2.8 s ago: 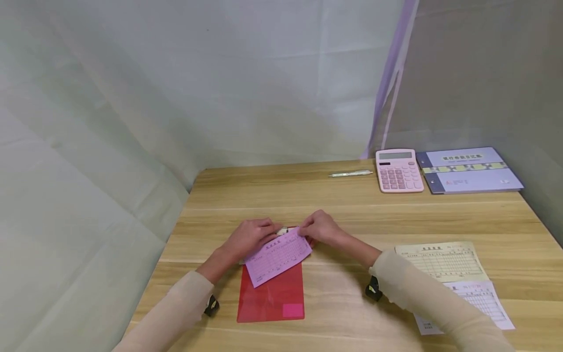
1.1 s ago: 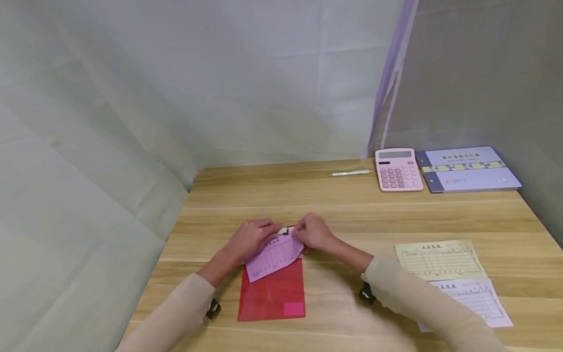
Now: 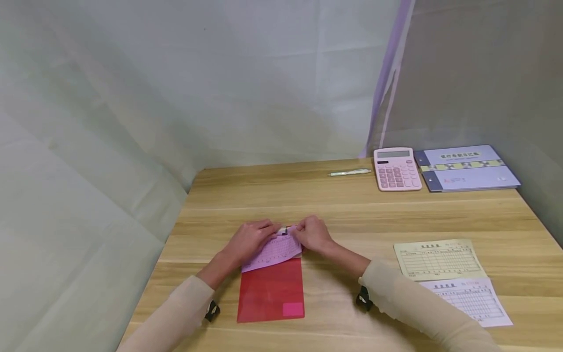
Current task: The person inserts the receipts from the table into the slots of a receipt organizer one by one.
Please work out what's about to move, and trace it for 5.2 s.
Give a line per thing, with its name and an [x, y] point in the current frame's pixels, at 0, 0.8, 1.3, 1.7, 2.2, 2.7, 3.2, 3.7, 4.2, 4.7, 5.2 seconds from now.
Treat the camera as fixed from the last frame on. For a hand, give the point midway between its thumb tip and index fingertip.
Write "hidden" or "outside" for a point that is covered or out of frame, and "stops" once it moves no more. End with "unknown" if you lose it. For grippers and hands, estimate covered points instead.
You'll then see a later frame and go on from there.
right hand: [283, 235] [284, 235] [282, 235] [283, 233] [282, 232] [286, 232] [286, 237] [286, 237] [286, 238] [335, 221] [436, 219]

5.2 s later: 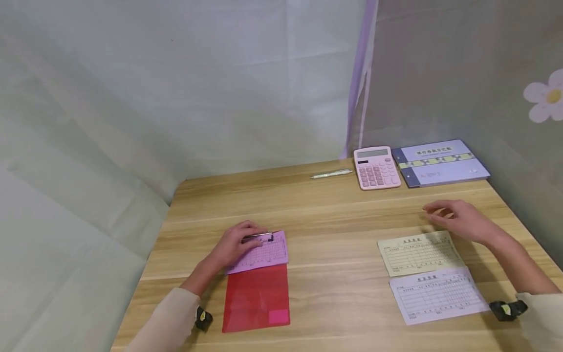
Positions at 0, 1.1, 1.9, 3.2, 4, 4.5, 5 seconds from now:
pale yellow receipt: [420, 252] [419, 253] [420, 247] [284, 262] [263, 262] [261, 261] [259, 259]
right hand: [416, 215] [431, 234] [432, 228] [292, 236] [271, 238] stops

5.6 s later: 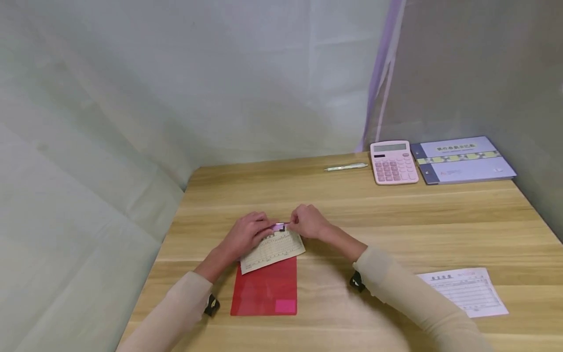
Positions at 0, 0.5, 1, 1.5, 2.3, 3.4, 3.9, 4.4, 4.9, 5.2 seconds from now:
right hand: [280, 229] [282, 231] [282, 229] [281, 229] [280, 228] [284, 232] [284, 240] [284, 240] [323, 220] [386, 216]

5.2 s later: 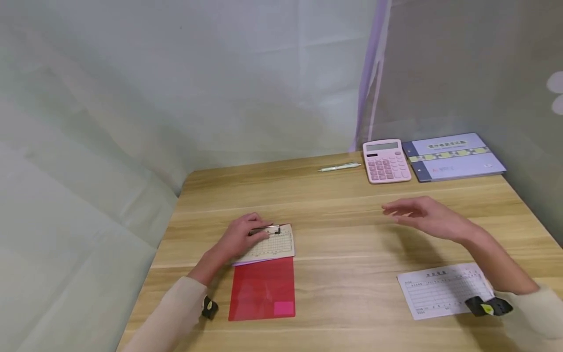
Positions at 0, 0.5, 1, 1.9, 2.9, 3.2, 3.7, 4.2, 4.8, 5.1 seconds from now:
white receipt: [448, 290] [448, 290] [451, 289] [449, 282] [447, 270] [426, 243] [356, 219] [304, 231] [273, 256] [265, 256]
right hand: [379, 214] [451, 243] [463, 265] [463, 260] [463, 244] [443, 221] [373, 198] [317, 209] [284, 231] [278, 234]

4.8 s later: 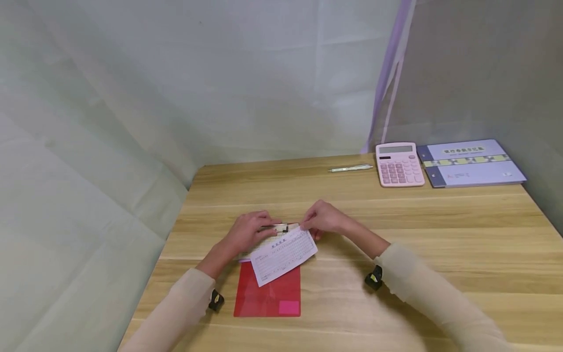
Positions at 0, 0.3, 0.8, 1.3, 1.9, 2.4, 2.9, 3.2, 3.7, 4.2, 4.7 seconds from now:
white receipt: [282, 255] [274, 254] [274, 253] [272, 245] stops

